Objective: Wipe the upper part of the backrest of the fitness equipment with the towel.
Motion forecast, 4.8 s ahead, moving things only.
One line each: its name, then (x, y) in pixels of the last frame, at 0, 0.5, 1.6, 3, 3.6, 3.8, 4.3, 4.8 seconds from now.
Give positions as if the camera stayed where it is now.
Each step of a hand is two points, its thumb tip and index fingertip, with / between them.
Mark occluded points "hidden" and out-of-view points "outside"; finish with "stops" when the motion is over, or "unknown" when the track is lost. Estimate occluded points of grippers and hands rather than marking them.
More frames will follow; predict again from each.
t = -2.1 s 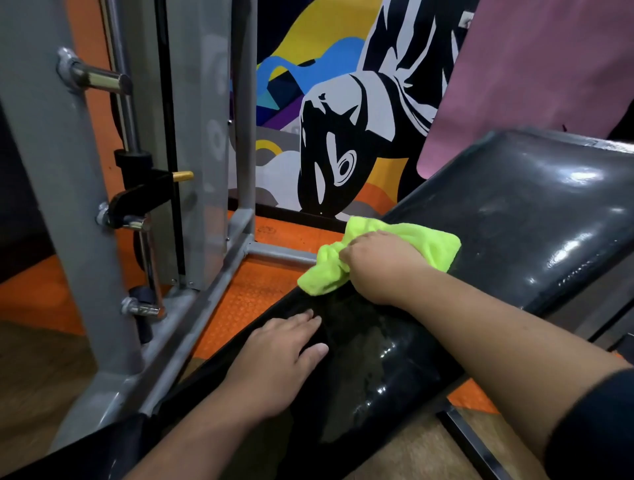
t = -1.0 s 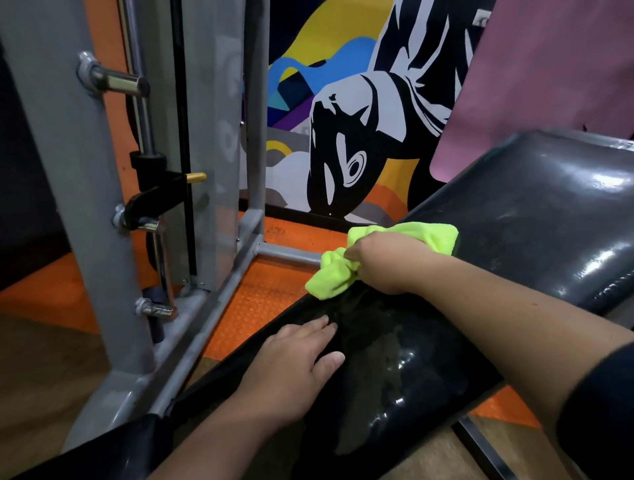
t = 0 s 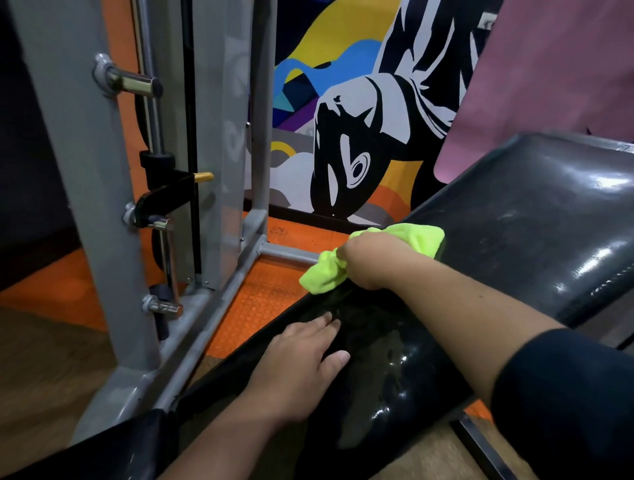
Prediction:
neon yellow-green towel: (373, 252) (387, 265) (400, 287) (408, 323) (425, 351) (418, 342) (422, 353) (428, 357)
left hand: (346, 347)/(340, 309) (330, 347)/(328, 320) (323, 361)/(320, 337) (318, 366)/(323, 338) (321, 371)/(320, 338) stops
right hand: (356, 262)/(347, 259) (371, 279)/(359, 283) (377, 303)/(359, 299) (381, 346)/(360, 336) (410, 392)/(383, 373) (401, 387)/(377, 367) (405, 397)/(378, 374) (412, 402)/(382, 377)

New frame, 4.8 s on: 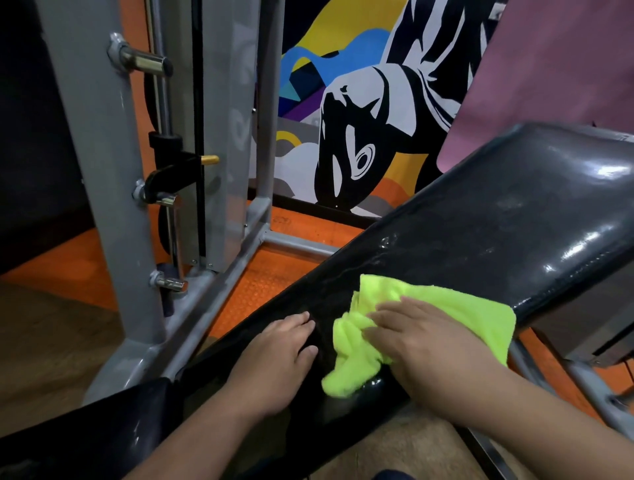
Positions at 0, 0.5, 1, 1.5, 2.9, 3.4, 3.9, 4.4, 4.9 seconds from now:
neon yellow-green towel: (416, 329) (409, 338) (397, 320) (377, 299) (351, 269) (347, 271) (346, 271) (338, 272) (326, 272)
left hand: (315, 341)/(315, 311) (314, 341)/(316, 310) (313, 342)/(315, 309) (288, 351)/(291, 321) stops
right hand: (399, 369)/(373, 346) (392, 375)/(365, 352) (375, 350)/(356, 334) (348, 321)/(333, 310) (330, 283)/(317, 281) (327, 284)/(316, 285) (330, 281)/(322, 287) (323, 284)/(317, 290) (309, 283)/(304, 287)

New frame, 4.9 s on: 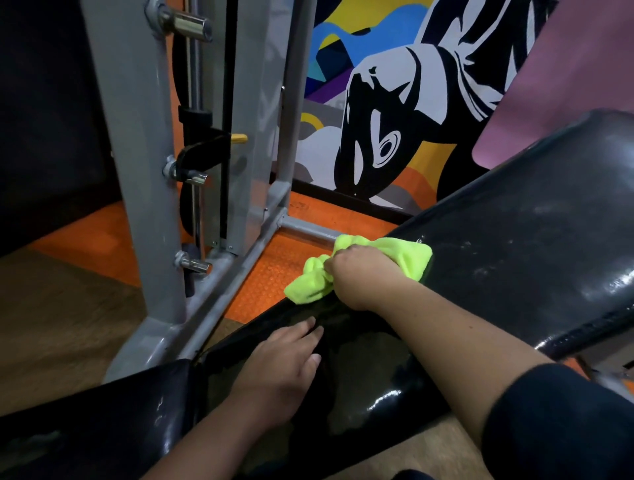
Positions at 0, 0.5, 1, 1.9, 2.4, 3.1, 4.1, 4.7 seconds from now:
neon yellow-green towel: (362, 265) (360, 267) (371, 275) (372, 286) (380, 298) (385, 325) (385, 336) (393, 364)
left hand: (318, 349)/(323, 317) (319, 350)/(322, 315) (309, 348)/(313, 325) (297, 358)/(301, 332) (297, 362)/(301, 334) stops
right hand: (343, 276)/(336, 279) (338, 278)/(333, 280) (348, 288)/(341, 292) (346, 306)/(331, 298) (352, 317)/(336, 308) (357, 341)/(340, 332) (355, 364)/(338, 353) (371, 402)/(349, 384)

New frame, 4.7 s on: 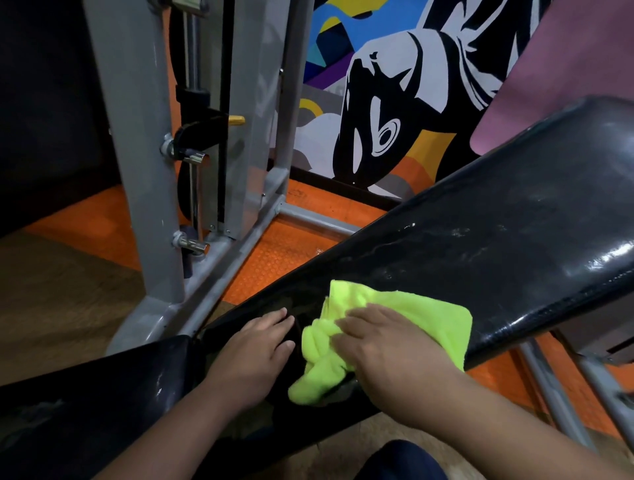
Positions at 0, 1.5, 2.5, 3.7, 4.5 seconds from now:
neon yellow-green towel: (381, 335) (376, 376) (366, 335) (342, 322) (339, 310)
left hand: (292, 336)/(294, 307) (292, 338)/(294, 306) (275, 356)/(279, 335) (262, 367)/(286, 338) (244, 369)/(261, 342)
right hand: (359, 369)/(339, 353) (352, 411)/(337, 395) (340, 375)/(325, 359) (309, 346)/(301, 340) (312, 330)/(302, 328)

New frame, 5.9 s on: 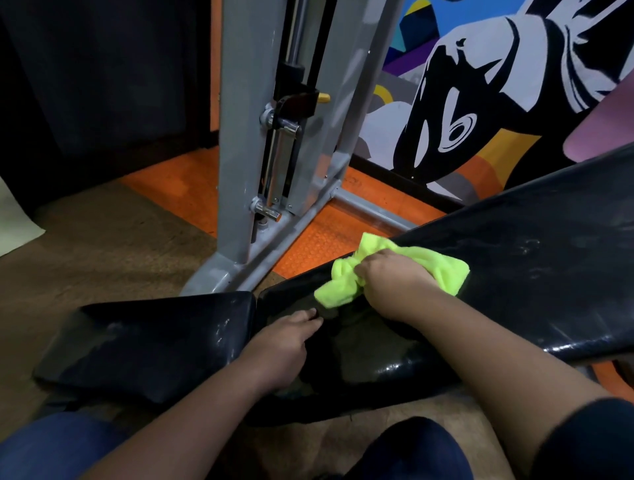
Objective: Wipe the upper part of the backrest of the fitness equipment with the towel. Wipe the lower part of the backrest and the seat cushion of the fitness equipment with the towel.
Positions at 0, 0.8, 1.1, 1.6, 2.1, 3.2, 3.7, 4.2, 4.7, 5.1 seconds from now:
neon yellow-green towel: (393, 269) (381, 265) (376, 262) (357, 264) (360, 271) (361, 314) (355, 320) (349, 327) (357, 331) (338, 346)
left hand: (297, 337)/(322, 310) (297, 341)/(323, 313) (297, 340)/(324, 312) (296, 340)/(324, 309) (300, 325)/(312, 313) (392, 322)/(375, 278) (402, 345)/(385, 284) (383, 340)/(374, 294) (383, 338)/(385, 319) (363, 359)/(359, 330)
right hand: (372, 279)/(360, 279) (368, 272)/(352, 272) (363, 267)/(350, 267) (345, 269)/(339, 274) (343, 285)/(336, 289) (415, 305)/(420, 322) (420, 309)/(424, 324) (416, 311)/(422, 327) (416, 311)/(427, 325) (415, 319)/(418, 327)

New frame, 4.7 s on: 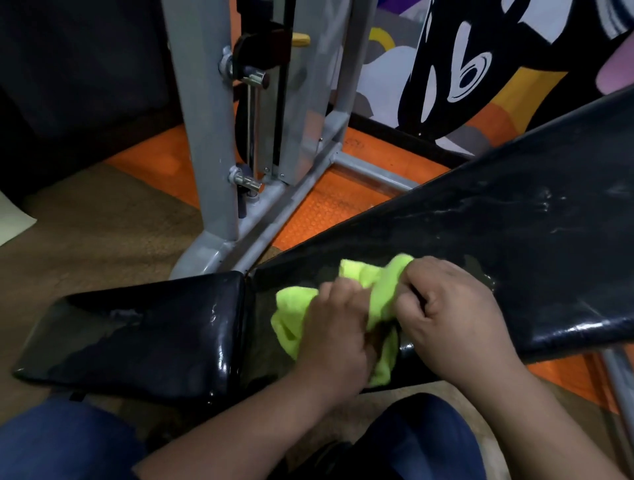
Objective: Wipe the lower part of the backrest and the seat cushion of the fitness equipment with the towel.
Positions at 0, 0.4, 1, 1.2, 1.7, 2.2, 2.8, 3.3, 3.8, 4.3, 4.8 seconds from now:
neon yellow-green towel: (344, 313) (324, 330) (325, 336) (333, 348) (324, 352) (312, 336) (308, 307) (309, 292) (313, 282) (312, 264) (311, 254)
left hand: (374, 318)/(375, 298) (352, 342)/(347, 310) (352, 358)/(352, 311) (362, 380)/(365, 329) (352, 387)/(352, 329) (343, 354)/(341, 307) (331, 318)/(338, 278) (330, 299)/(333, 259) (337, 287)/(337, 253) (337, 269)/(337, 241) (332, 250)/(331, 237)
right hand: (408, 288)/(422, 305) (408, 297)/(411, 307) (409, 310)/(401, 278) (405, 308)/(396, 275) (402, 306)/(395, 275) (400, 307)/(393, 277) (401, 308)/(394, 280) (401, 305)/(393, 281) stops

